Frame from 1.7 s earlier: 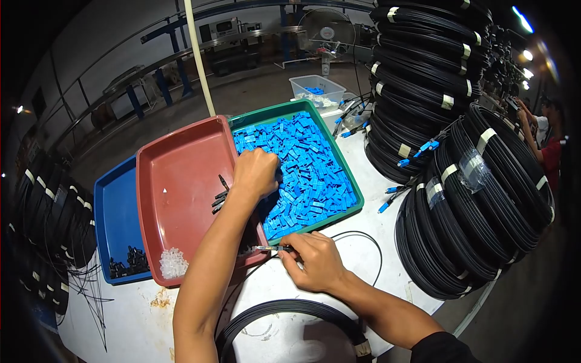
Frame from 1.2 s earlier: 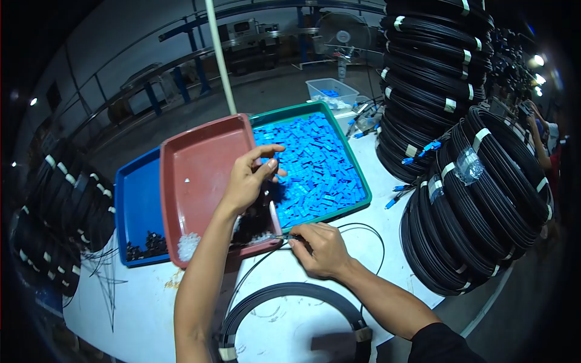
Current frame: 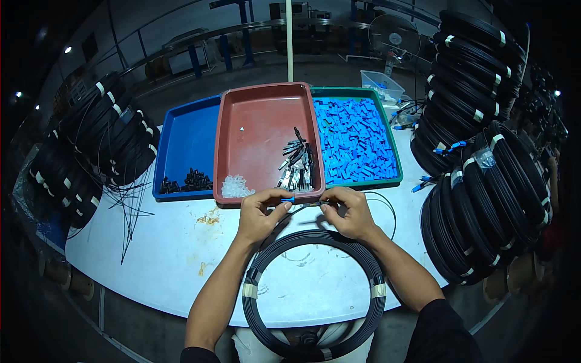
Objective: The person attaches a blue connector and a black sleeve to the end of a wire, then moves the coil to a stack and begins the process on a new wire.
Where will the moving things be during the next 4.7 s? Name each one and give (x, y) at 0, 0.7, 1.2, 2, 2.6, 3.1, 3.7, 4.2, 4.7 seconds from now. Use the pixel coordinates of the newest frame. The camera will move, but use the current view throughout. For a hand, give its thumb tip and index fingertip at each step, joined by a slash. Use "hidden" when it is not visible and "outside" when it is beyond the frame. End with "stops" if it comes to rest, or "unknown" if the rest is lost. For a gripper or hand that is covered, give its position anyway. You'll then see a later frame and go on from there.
small blue connector housing: (287, 200) (296, 206) (299, 209) (298, 215) (298, 222) (297, 217) (296, 215) (299, 213) (302, 215)
left hand: (289, 206)/(290, 196) (297, 214)/(294, 190) (301, 215)/(298, 195) (302, 220)/(301, 211) (305, 226)/(302, 219) (302, 220)/(300, 212) (300, 219)/(297, 209) (301, 219)/(302, 207) (303, 219)/(304, 210)
right hand: (323, 208)/(324, 202) (324, 209)/(325, 201) (316, 214)/(320, 206) (319, 214)/(323, 208) (317, 220)/(321, 214) (318, 215)/(320, 210) stops

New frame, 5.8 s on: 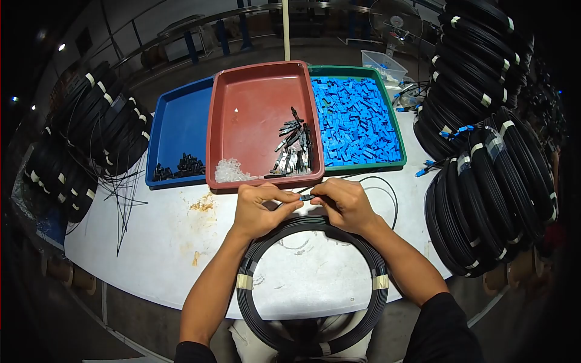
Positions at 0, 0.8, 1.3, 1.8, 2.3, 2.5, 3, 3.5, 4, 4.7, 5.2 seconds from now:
black cable coil with blue connectors: (312, 286) (313, 284) (314, 285) (314, 290) outside outside (234, 285) (273, 287) (298, 284) stops
small blue connector housing: (303, 197) hidden hidden (212, 215) (232, 212) (232, 206) (231, 195) (244, 188) (365, 178) (373, 177) hidden
left hand: (299, 205)/(296, 200) (278, 221)/(278, 207) (380, 255)/(363, 218) (395, 276)/(379, 254) (355, 335)/(384, 239) (219, 340)/(272, 242) (172, 293)/(141, 192) (213, 264)/(205, 215) (245, 258)/(234, 219) (208, 236)/(206, 225) (212, 263)/(215, 254)
right hand: (313, 200)/(317, 195) (325, 197)/(318, 189) (375, 196)/(365, 185) (405, 232)/(404, 228) (363, 221)/(361, 208) (355, 204)/(350, 198) (348, 182)/(337, 177) (345, 195)/(333, 185) (344, 200)/(334, 196) (340, 194)/(337, 185) (364, 234)/(355, 224)

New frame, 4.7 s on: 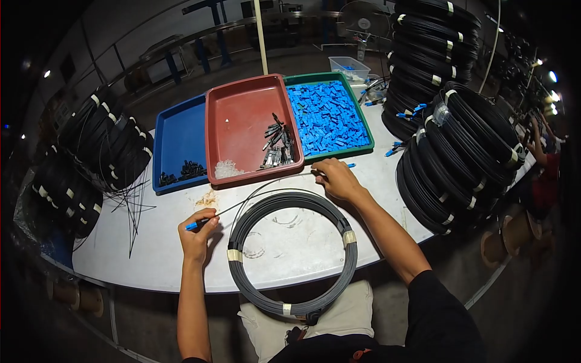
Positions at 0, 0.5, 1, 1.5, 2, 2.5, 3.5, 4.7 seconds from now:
black cable coil with blue connectors: (292, 254) (292, 254) (292, 253) (290, 253) (292, 255) (361, 220) (477, 137) (472, 141)
left hand: (214, 219)/(212, 212) (219, 244)/(221, 235) (244, 261)/(226, 244) (240, 255)/(227, 244) (243, 253)/(229, 234) unknown
right hand: (319, 176)/(316, 170) (342, 204)/(333, 196) (342, 244)/(349, 217) (345, 256)/(353, 221) (341, 256)/(353, 219) unknown

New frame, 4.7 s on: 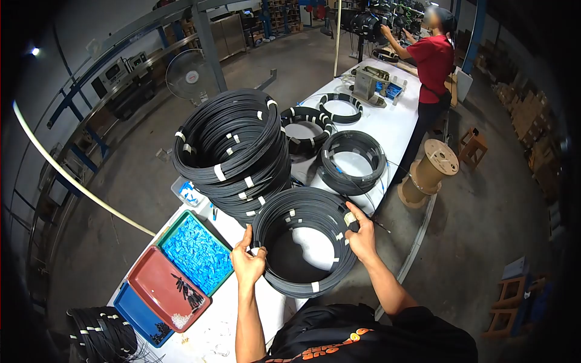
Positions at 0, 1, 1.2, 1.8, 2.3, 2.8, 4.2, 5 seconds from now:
left hand: (262, 250)/(249, 227) (255, 274)/(250, 255) (256, 276)/(250, 256) (219, 302)/(213, 287) (211, 360)/(206, 354) outside unknown
right hand: (350, 234)/(347, 203) (361, 230)/(353, 214) (363, 229)/(352, 214) (372, 208)/(368, 192) (235, 319)/(227, 309) outside unknown

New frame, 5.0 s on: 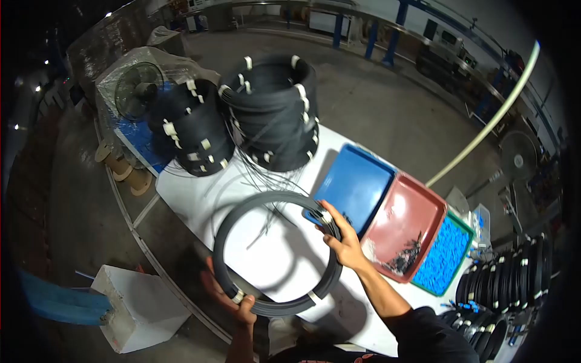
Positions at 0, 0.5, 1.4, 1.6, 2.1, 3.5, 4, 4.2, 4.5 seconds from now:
black cable coil with bare ends: (277, 253) (332, 320) (346, 320) (346, 320) (346, 319) (348, 321) (343, 320) (345, 318) (348, 317)
left hand: (250, 301)/(203, 268) (304, 337)/(284, 308) (313, 309)/(310, 292) (317, 289)/(313, 282) (312, 277)/(311, 275) (333, 302)/(335, 286) (335, 295)/(346, 284) (344, 290)/(357, 281) (358, 289)/(372, 282)
right hand: (325, 241)/(321, 202) (362, 321)/(369, 300) (378, 311)/(387, 300) (382, 292)/(385, 286) (380, 280)/(381, 279) (398, 282)/(396, 279) (397, 288)/(397, 289) (394, 286)/(399, 286) (401, 271)/(406, 269)

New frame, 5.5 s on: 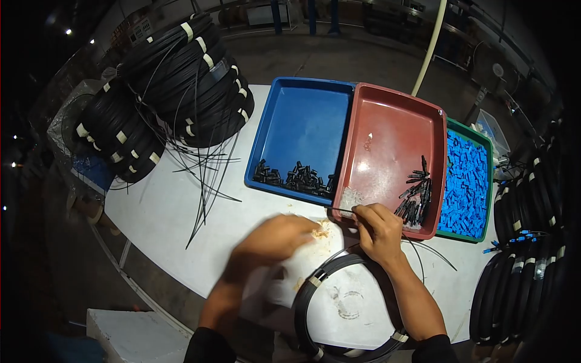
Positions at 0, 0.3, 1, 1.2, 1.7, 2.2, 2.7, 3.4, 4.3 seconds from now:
black cable coil with bare ends: (350, 309) (351, 306) (351, 303) (351, 302) (352, 301) (353, 301) (359, 314) (374, 320) (383, 316)
small black sleeve: hidden hidden hidden hidden hidden (296, 170) (336, 200) (402, 241) (395, 249)
left hand: (313, 241)/(317, 226) (258, 179)/(261, 174) (278, 168)/(283, 163) (287, 171)/(293, 164) (290, 165)/(296, 157) (296, 172)/(299, 165) (337, 206)/(337, 196) (390, 245)/(392, 234) (394, 252)/(397, 243)
right hand: (357, 219)/(357, 211) (350, 220)/(349, 215) (347, 223)/(344, 212) (343, 225)/(342, 215) (344, 226)/(343, 216) (342, 226)/(342, 216) (381, 235)/(381, 232) (420, 240)/(420, 241) (418, 253)/(421, 255)

